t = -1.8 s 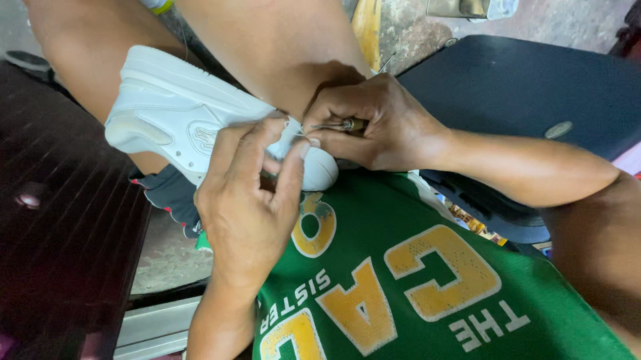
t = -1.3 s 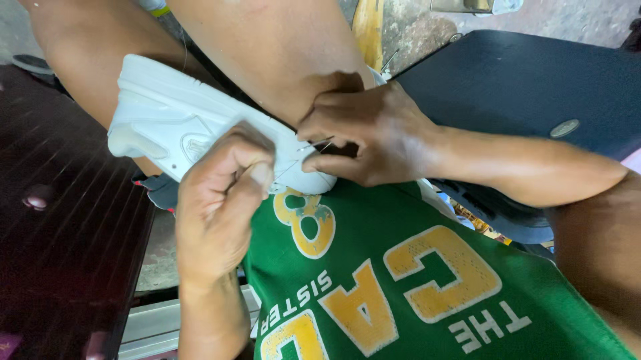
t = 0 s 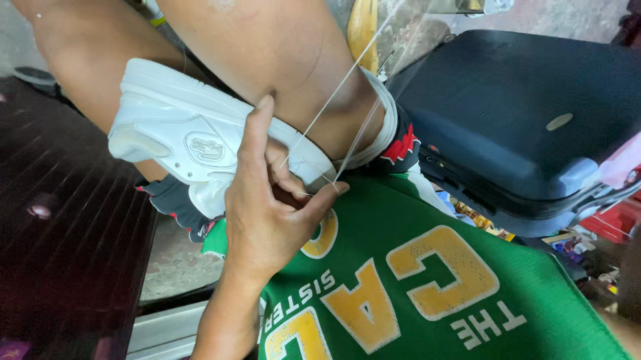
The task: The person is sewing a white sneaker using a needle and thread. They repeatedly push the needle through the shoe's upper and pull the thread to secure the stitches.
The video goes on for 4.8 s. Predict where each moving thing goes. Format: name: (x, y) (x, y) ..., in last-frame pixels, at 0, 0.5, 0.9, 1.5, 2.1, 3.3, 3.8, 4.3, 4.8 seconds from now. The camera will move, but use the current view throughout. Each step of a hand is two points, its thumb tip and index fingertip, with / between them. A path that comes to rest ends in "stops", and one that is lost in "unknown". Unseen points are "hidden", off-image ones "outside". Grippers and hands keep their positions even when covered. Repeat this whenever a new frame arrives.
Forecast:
white sneaker: (215, 135) (208, 134) (218, 129) (205, 138) (195, 142) (205, 143) stops
wooden-handled sewing awl: hidden hidden (357, 123) (327, 154) (332, 156) (298, 169) (312, 166) (284, 162) (327, 162)
white thread: (335, 95) (314, 112) (336, 139) (114, 184) (338, 112) (328, 108) (340, 104) (344, 92) (357, 100)
left hand: (337, 190)/(261, 99) (327, 182)/(244, 89) (151, 184)/(159, 169) (70, 180)/(72, 225) (78, 184)/(84, 175) (227, 173)/(217, 162) (227, 174)/(219, 162) (226, 192)/(218, 163) (215, 161)/(193, 152)
right hand: (421, 92)/(415, 69) (383, 137)/(357, 104) (355, 136)/(321, 107) (297, 186)/(286, 148) (301, 185)/(293, 142) (291, 219)/(258, 135) (316, 206)/(293, 130) (302, 203)/(273, 147) (329, 177)/(338, 159)

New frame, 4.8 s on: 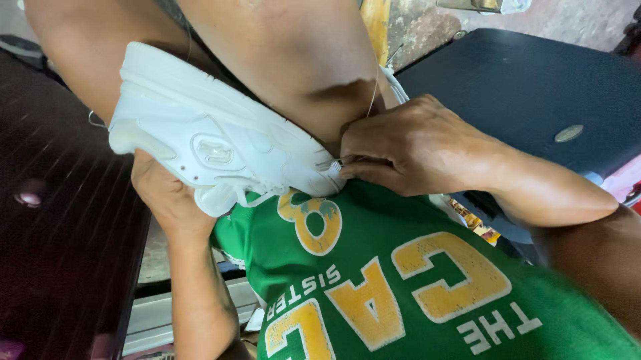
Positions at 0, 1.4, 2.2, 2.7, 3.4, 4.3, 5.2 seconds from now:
white sneaker: (220, 132) (226, 135) (243, 169) (256, 152) (264, 153) (235, 134) (227, 127)
wooden-handled sewing awl: (346, 160) (323, 153) (309, 165) (335, 166) (355, 156) (338, 149) (320, 149)
white thread: (374, 95) (358, 104) stops
left hand: (228, 154)/(206, 144) (230, 140)/(195, 120) (262, 171)/(249, 156) (259, 163)/(245, 153) (244, 191)/(259, 152) (234, 188)/(249, 133) (244, 166)/(244, 131)
right hand: (347, 176)/(357, 157) (293, 178)/(322, 174) (280, 170)/(304, 164) (322, 177)/(347, 175) (346, 157)/(350, 164) (333, 159)/(321, 144) (347, 158)/(323, 143)

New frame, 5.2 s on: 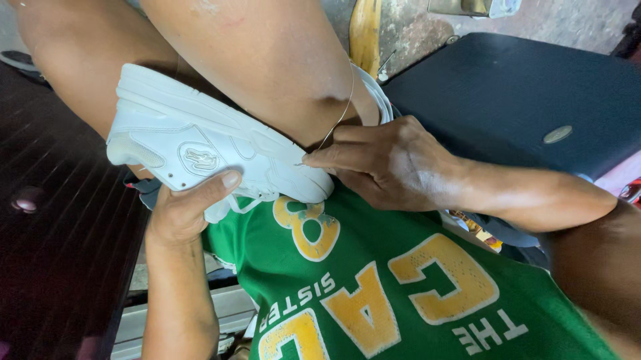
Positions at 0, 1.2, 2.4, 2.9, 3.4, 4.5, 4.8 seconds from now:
white sneaker: (213, 140) (206, 136) (169, 172) (212, 148) (211, 147) (218, 134) (221, 133)
wooden-handled sewing awl: (309, 164) hidden (327, 177) (327, 177) (307, 168) hidden hidden
white thread: (346, 108) (346, 108) (346, 108) (172, 211) (352, 99) (349, 107) (356, 96)
left hand: (230, 180)/(232, 143) (269, 166)/(266, 148) (142, 215)/(116, 193) (135, 232)/(140, 230) (212, 170)/(211, 169) (246, 162)/(238, 139) (252, 171)/(245, 136)
right hand: (336, 172)/(311, 157) (328, 170)/(325, 154) (264, 264)/(192, 248) (275, 230)/(263, 223) (322, 176)/(325, 165) (341, 174)/(325, 159) (335, 172)/(333, 152)

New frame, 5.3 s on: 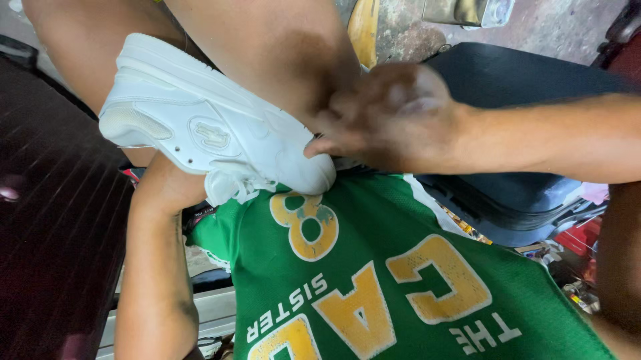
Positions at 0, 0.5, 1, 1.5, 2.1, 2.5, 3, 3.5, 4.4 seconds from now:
white sneaker: (218, 118) (213, 127) (202, 123) (205, 121) (210, 122) (203, 123) (205, 125) (214, 120) (202, 123)
wooden-handled sewing awl: hidden hidden hidden (387, 139) (351, 116) hidden hidden hidden (316, 149)
white thread: (344, 106) (330, 127) (332, 130) (335, 163) (323, 132) (321, 107) (297, 74) (314, 92) (307, 90)
left hand: (241, 160)/(236, 132) (157, 185)/(146, 163) (311, 149)/(305, 141) (292, 179)/(296, 119) (328, 180)/(260, 84) (328, 179)/(241, 82) (328, 179)/(256, 76) (213, 184)/(213, 165) (154, 174)/(117, 210)
right hand: (324, 153)/(352, 125) (368, 130)/(395, 98) (351, 158)/(340, 128) (367, 177)/(368, 162) (331, 146)/(332, 99) (375, 54)/(374, 37) (446, 59)/(440, 35) (342, 151)/(309, 106) (299, 184)/(273, 130)

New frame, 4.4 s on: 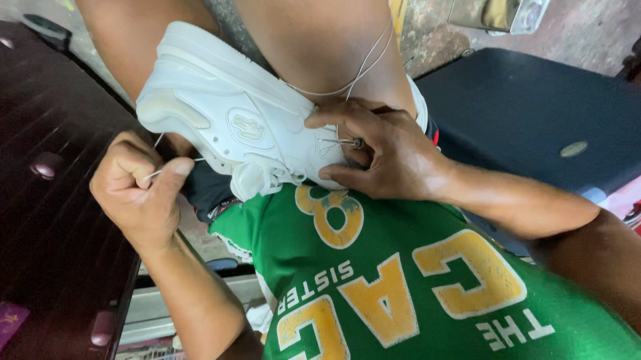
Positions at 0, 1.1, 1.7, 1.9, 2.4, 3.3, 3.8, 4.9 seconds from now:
white sneaker: (248, 110) (250, 112) (254, 112) (252, 115) (248, 118) (255, 127) (247, 119) (246, 121)
wooden-handled sewing awl: (355, 143) (354, 148) (372, 149) (380, 161) (371, 145) (329, 139) hidden (340, 147)
white thread: (353, 85) (355, 85) (361, 82) (351, 88) (352, 107) (368, 87) (372, 92) (371, 94)
left hand: (193, 157)/(154, 189) (244, 150)/(235, 142) (230, 145)/(192, 179) (223, 152)/(211, 159) (244, 156)/(231, 140) (243, 157)/(227, 143) (246, 183)/(258, 142) (252, 180)/(259, 148)
right hand: (331, 177)/(313, 122) (331, 175)/(318, 128) (372, 200)/(345, 104) (363, 193)/(320, 115) (366, 156)/(382, 140) (295, 146)/(313, 141) (470, 36)/(467, 39) (374, 166)/(345, 138)

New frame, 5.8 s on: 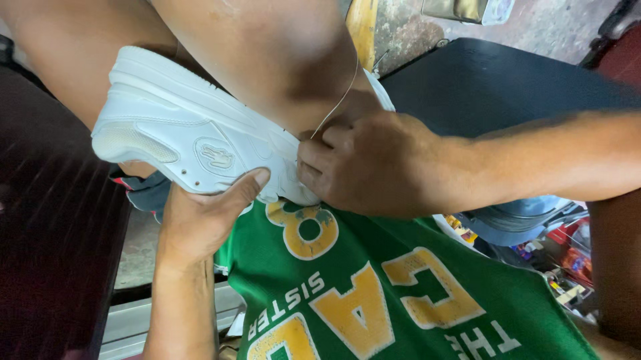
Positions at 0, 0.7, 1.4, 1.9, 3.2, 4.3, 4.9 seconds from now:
white sneaker: (208, 135) (200, 132) (226, 135) (233, 134) (213, 125) (209, 131) (208, 133)
white thread: (339, 103) (339, 103) (244, 176) (139, 257) (335, 92) (328, 123) (330, 123)
left hand: (264, 176)/(253, 151) (252, 170)/(250, 146) (191, 207)/(143, 158) (56, 249)/(96, 255) (239, 164)/(234, 139) (187, 175)/(179, 161) (295, 158)/(291, 156)
right hand: (335, 176)/(323, 162) (309, 164)/(304, 158) (347, 160)/(332, 148) (348, 170)/(337, 157) (331, 170)/(317, 159) (371, 106)/(404, 79) (348, 183)/(352, 139)

